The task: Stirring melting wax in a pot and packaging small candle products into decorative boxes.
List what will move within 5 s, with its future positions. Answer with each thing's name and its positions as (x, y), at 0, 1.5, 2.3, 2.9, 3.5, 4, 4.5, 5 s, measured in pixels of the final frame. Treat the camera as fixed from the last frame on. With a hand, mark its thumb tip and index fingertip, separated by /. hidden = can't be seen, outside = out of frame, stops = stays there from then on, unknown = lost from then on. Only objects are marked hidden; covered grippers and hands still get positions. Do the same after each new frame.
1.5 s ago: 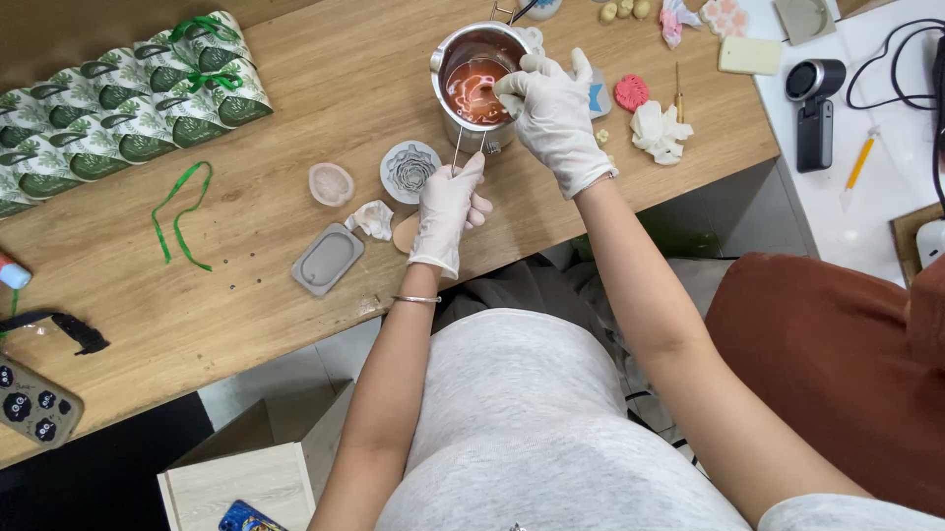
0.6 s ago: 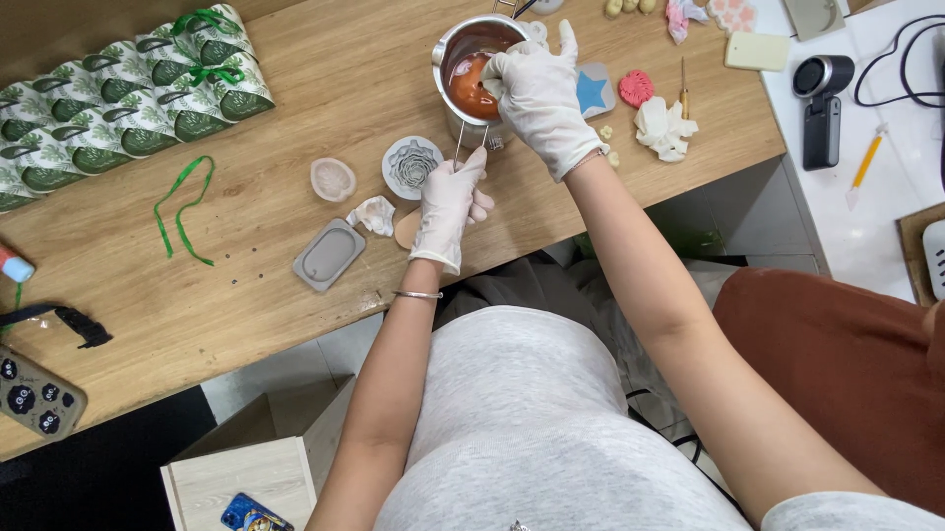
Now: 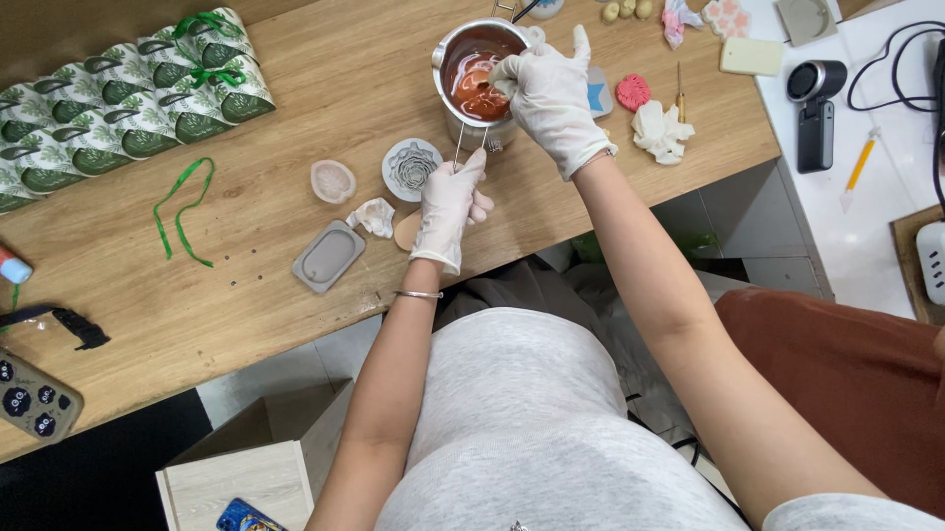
thin gold stirring spoon: (486, 84) (500, 79) (481, 72) (505, 83) (491, 86) (484, 90) (489, 96) (496, 66)
right hand: (502, 83)/(498, 83) (519, 90)/(516, 77) (499, 87)/(489, 76) (516, 92)/(510, 87) (508, 87)/(504, 87) (495, 81)/(492, 80) (493, 87)/(496, 86) (506, 66)/(504, 67)

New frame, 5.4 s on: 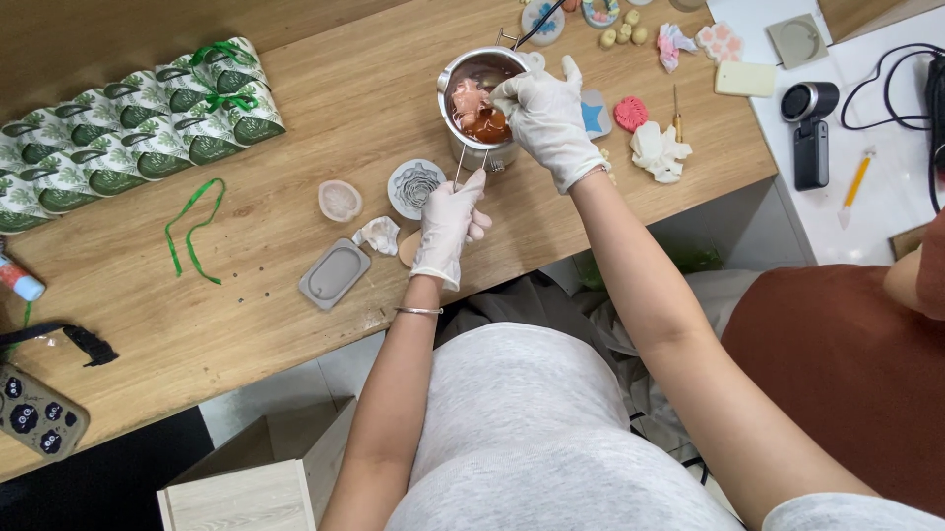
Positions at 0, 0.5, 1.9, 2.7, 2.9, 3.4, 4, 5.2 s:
thin gold stirring spoon: (484, 100) (489, 107) (495, 98) (497, 117) (491, 127) (500, 124) (501, 102) (493, 113)
left hand: (482, 170)/(478, 197) (485, 172)/(480, 198) (497, 179)/(491, 201) (504, 182)/(497, 208) stops
right hand: (498, 100)/(495, 97) (499, 103)/(498, 107) (511, 111)/(506, 99) (514, 127)/(509, 116) (503, 138)/(500, 129) (515, 131)/(512, 122) (517, 111)/(514, 101) (505, 121)/(503, 112)

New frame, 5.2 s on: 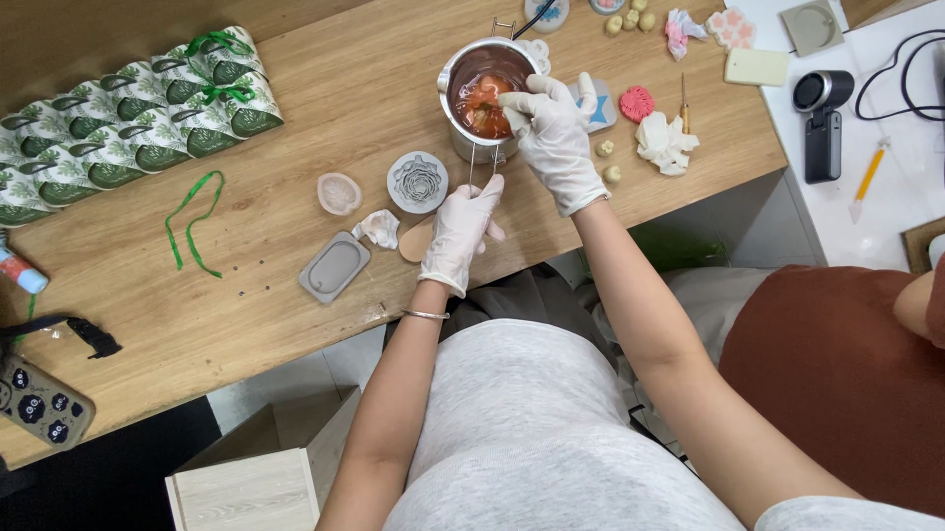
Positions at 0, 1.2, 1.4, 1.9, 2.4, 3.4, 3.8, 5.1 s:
thin gold stirring spoon: (493, 103) (492, 117) (495, 111) (492, 114) (509, 89) (513, 78) (494, 91) (525, 96)
left hand: (502, 176)/(494, 206) (503, 179)/(490, 206) (503, 179)/(490, 206) (503, 181)/(490, 207) (503, 178)/(490, 207) (504, 178)/(491, 208) (505, 177)/(491, 207) (418, 220)/(430, 226)
right hand: (505, 112)/(503, 102) (511, 116)/(503, 112) (512, 116)/(507, 109) (506, 119)/(501, 111) (527, 109)/(522, 92) (520, 82)/(515, 68) (506, 98)/(503, 87) outside

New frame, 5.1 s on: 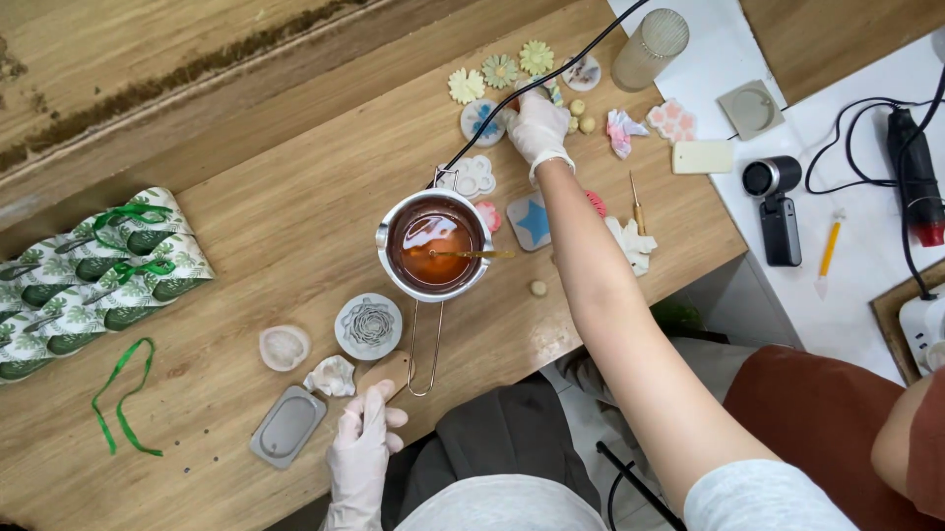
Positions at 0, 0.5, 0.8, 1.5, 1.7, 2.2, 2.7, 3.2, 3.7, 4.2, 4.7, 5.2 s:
steel melting pot with wire handle: (434, 245) (434, 245) (434, 245) (442, 254) stops
thin gold stirring spoon: (475, 255) (475, 255) (475, 255) (450, 274) (444, 296) (444, 290) (442, 286) (432, 283) (467, 281) (468, 287) (483, 276) (443, 306)
small orange wax ball: (508, 115) (528, 162) stops
left hand: (375, 397)/(389, 391) (400, 397)/(409, 392) (406, 377)/(384, 351) (455, 327)/(460, 333) (452, 325)/(457, 333) (452, 330)/(458, 337) stops
right hand: (500, 115)/(515, 96) (518, 162)/(542, 135) (488, 244)/(507, 216) (455, 272)/(454, 268) (454, 314)/(454, 303) (462, 304)/(455, 300) (439, 314)/(440, 302) (435, 313)/(429, 300) (476, 284)/(473, 273) (487, 292)/(475, 283) (497, 282)/(490, 268) (458, 315)/(452, 309)

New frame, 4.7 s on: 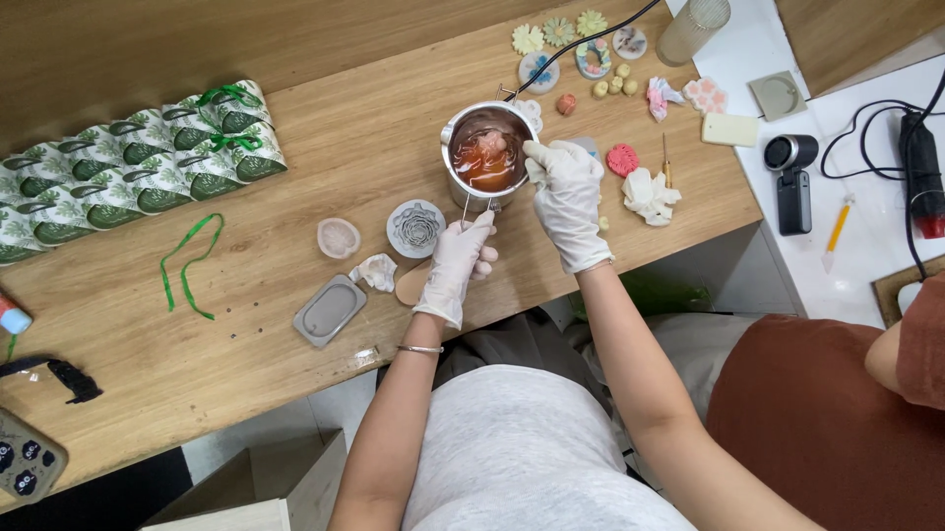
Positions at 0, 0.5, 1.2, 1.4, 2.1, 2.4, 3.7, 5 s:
thin gold stirring spoon: (520, 161) (484, 175) (498, 149) (485, 150) (494, 159) (504, 143) (485, 168) (526, 176)
left hand: (489, 214)/(489, 233) (488, 216)/(487, 233) (486, 214)/(485, 234) (482, 213)/(480, 233) (481, 211)/(474, 236) (481, 209)/(474, 235) (483, 210)/(478, 233) (449, 233)/(448, 233)
right hand: (531, 165)/(528, 147) (497, 179)/(492, 172) (513, 144)/(509, 128) (499, 154)/(494, 141) (501, 151)/(497, 135) (511, 139)/(508, 124) (495, 170)/(497, 169) (542, 172)/(570, 138)

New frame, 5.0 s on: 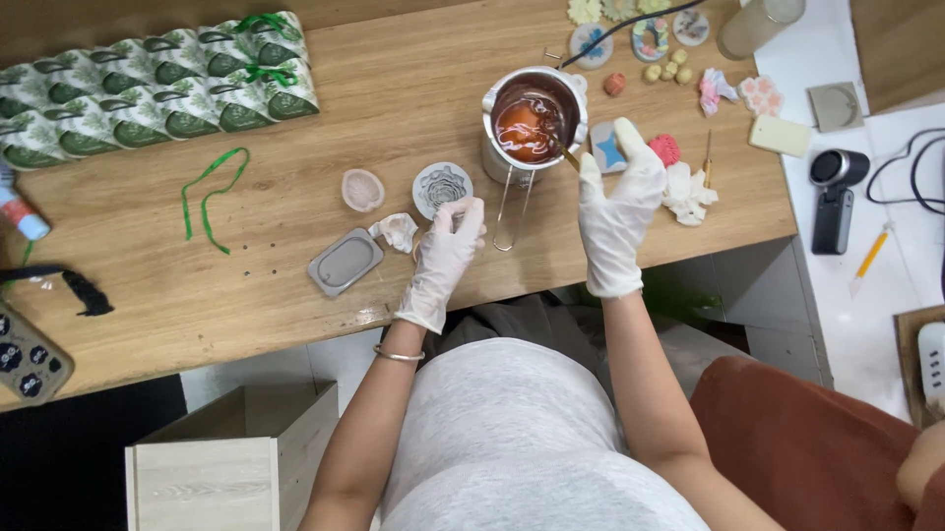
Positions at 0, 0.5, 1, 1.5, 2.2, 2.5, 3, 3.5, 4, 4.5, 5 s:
gray rectangular silicone mold: (345, 261) (345, 261) (345, 261) (345, 261) (332, 286) (333, 300) (319, 318) stops
peach oval wax tablet: (419, 251) (419, 251) (419, 251) (419, 251) (433, 275) (487, 256) (501, 258) (517, 259) (517, 259) (517, 259) hidden
crumpled stained white tissue: (394, 232) (394, 232) (394, 232) (394, 232) (394, 232) (394, 232) (390, 251) (332, 238) (311, 248) (284, 260) (284, 260)
round gray flower mold: (442, 189) (442, 189) (442, 189) (442, 189) (442, 189) (442, 189) (442, 189) (442, 189) (435, 208) (446, 247) (447, 246)
translucent pink heart mold: (362, 189) (362, 189) (362, 189) (362, 189) (362, 189) (362, 189) (362, 189) (362, 189) (362, 189) (358, 212) (419, 214)
left hand: (482, 209)/(480, 210) (539, 339)/(522, 340) (524, 345)/(523, 338) (372, 314)/(341, 310) (363, 303)/(309, 275) (361, 304)/(323, 285) (389, 274)/(357, 255) (344, 244)/(335, 240) (342, 249)/(302, 212) (372, 235)/(354, 236) (432, 247)/(416, 238)
right hand: (589, 159)/(624, 128) (465, 200)/(458, 136) (517, 207)/(471, 175) (407, 320)/(400, 291) (441, 294)/(437, 249) (485, 278)/(497, 236) (493, 275)/(499, 236) (472, 301)/(462, 272) (432, 250)/(426, 217) (462, 291)/(445, 260) (470, 234)/(472, 212)

